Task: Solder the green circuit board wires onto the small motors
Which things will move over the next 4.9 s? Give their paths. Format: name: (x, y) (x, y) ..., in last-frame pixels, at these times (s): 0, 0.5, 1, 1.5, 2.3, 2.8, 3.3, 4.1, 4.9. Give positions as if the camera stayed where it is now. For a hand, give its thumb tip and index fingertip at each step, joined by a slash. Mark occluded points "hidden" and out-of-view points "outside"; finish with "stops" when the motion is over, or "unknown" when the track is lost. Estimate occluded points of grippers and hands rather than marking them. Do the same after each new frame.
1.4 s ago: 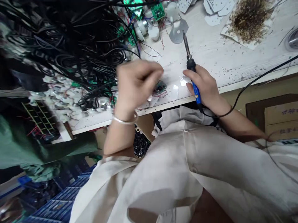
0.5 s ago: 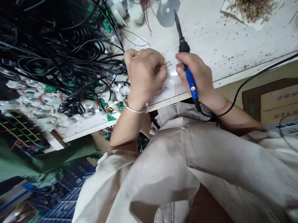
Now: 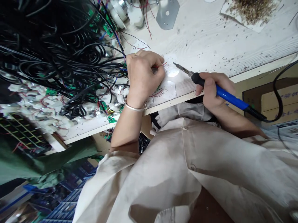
blue soldering iron: (212, 87) (199, 88) (198, 88) (211, 88) (284, 38) (287, 34) (217, 73) (201, 79) (208, 77)
left hand: (161, 66)/(164, 70) (161, 65)/(163, 71) (160, 66)/(163, 71) (160, 65)/(162, 71) (164, 59)/(164, 62) (164, 59)/(163, 61) (163, 66)/(165, 69) (160, 68)/(164, 73) (161, 68)/(164, 73)
right hand: (206, 79)/(198, 75) (189, 83)/(180, 80) (187, 81)/(179, 79) (204, 81)/(196, 76) (293, 13)/(284, 6) (289, 13)/(282, 7) (213, 65)/(205, 61) (189, 71)/(182, 71) (198, 69)/(191, 67)

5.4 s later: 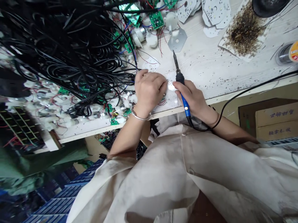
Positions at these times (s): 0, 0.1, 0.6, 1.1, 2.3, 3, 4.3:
blue soldering iron: (182, 90) (182, 90) (200, 92) (272, 81) (268, 69) (216, 96) (204, 97)
white LED plate with gray back: (171, 83) (169, 83) (137, 110) stops
small white motor with wires: hidden hidden hidden (150, 41) (159, 66) (156, 66) (156, 66)
left hand: (166, 81)/(166, 84) (164, 81)/(165, 84) (151, 62)/(153, 69) (156, 59)/(151, 60) (158, 61)/(154, 63) (166, 86)/(167, 88) (166, 86)/(167, 89)
right hand: (177, 93)/(170, 84) (178, 94)/(170, 86) (193, 93)/(190, 84) (267, 77)/(263, 63) (272, 58)/(267, 51) (213, 88)/(205, 85) (198, 90)/(190, 89)

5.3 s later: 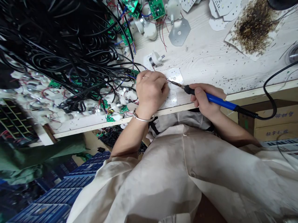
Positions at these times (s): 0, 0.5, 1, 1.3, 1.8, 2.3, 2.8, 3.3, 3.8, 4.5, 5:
blue soldering iron: (204, 95) (216, 91) (193, 37) (177, 28) (207, 44) (203, 77) (195, 76) (199, 82) (196, 80) (194, 81) (185, 81)
white LED plate with gray back: (175, 77) (175, 77) (150, 73) (127, 69) (93, 63) (105, 75) stops
white LED plate with gray back: (179, 32) (179, 32) (179, 32) (184, 44) (192, 66) hidden hidden hidden hidden (177, 70) (177, 70)
small white motor with wires: (156, 59) (156, 59) (156, 59) (128, 94) hidden hidden hidden hidden hidden hidden hidden
left hand: (165, 82)/(166, 86) (165, 82)/(167, 85) (160, 79)/(158, 87) (109, 82)/(114, 82) (102, 91)/(85, 80) (144, 54)/(149, 64) (131, 49)/(131, 66) (135, 34)/(140, 36) (129, 31)/(128, 30) (139, 63)/(142, 68) (154, 63)/(155, 63)
right hand: (197, 87)/(189, 86) (205, 89)/(209, 77) (184, 54)/(179, 37) (174, 42)/(165, 26) (198, 53)/(190, 40) (194, 82)/(190, 70) (190, 81)/(182, 70) (189, 88)/(184, 67) (189, 87)/(185, 73) (187, 82)/(179, 73) (180, 81)/(173, 73)

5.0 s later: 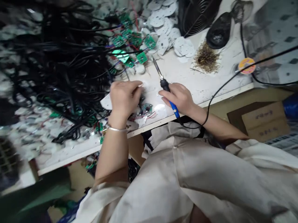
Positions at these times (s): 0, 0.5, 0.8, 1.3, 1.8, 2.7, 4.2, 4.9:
blue soldering iron: (169, 96) (227, 82) (229, 78) (227, 79) (169, 100) (176, 102) (168, 103) (176, 105)
left hand: (143, 86)/(144, 86) (139, 85)/(139, 87) (142, 92)/(143, 94) (145, 87)/(145, 89) (148, 89)/(148, 92) (149, 91)/(152, 94) (154, 91)/(153, 93) (150, 90)/(154, 95)
right hand: (165, 97)/(158, 92) (225, 73)/(218, 69) (227, 68)/(220, 66) (223, 68)/(218, 65) (163, 100)/(157, 93) (168, 97)/(164, 96) (161, 105)/(156, 97) (167, 103)/(163, 99)

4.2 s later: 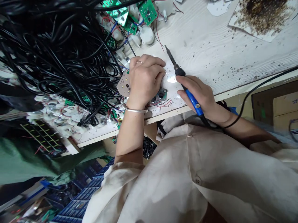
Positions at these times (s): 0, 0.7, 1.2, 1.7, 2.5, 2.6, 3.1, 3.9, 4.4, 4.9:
blue soldering iron: (187, 90) (199, 93) (200, 94) (183, 89) (182, 88) (181, 88) (182, 87) (200, 90) (201, 89) (197, 89)
left hand: (168, 71)/(166, 74) (163, 70)/(168, 78) (164, 71)/(168, 79) (161, 72)/(163, 73) (156, 66)/(156, 70) (158, 69)/(158, 74) (160, 73)/(160, 78) stops
right hand: (177, 93)/(172, 82) (187, 91)/(182, 85) (190, 91)/(184, 85) (176, 92)/(168, 79) (176, 91)/(167, 78) (175, 90)/(167, 78) (175, 91)/(166, 77) (190, 85)/(183, 81) (192, 83)/(184, 81) (184, 91)/(179, 75)

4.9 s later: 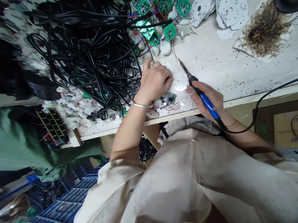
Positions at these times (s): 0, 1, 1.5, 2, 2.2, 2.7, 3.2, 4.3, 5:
blue soldering iron: (202, 95) (194, 96) (190, 99) (186, 102) (184, 98) (184, 98) (189, 93) (207, 101) (205, 101)
small white motor with wired green board: hidden hidden hidden hidden (69, 55) hidden hidden (160, 69) (160, 69)
left hand: (169, 77)/(170, 82) (50, 99)/(63, 94) (61, 108)/(53, 108) outside outside (102, 23)/(94, 9) unknown
right hand: (190, 95)/(187, 82) (187, 99)/(181, 82) unknown

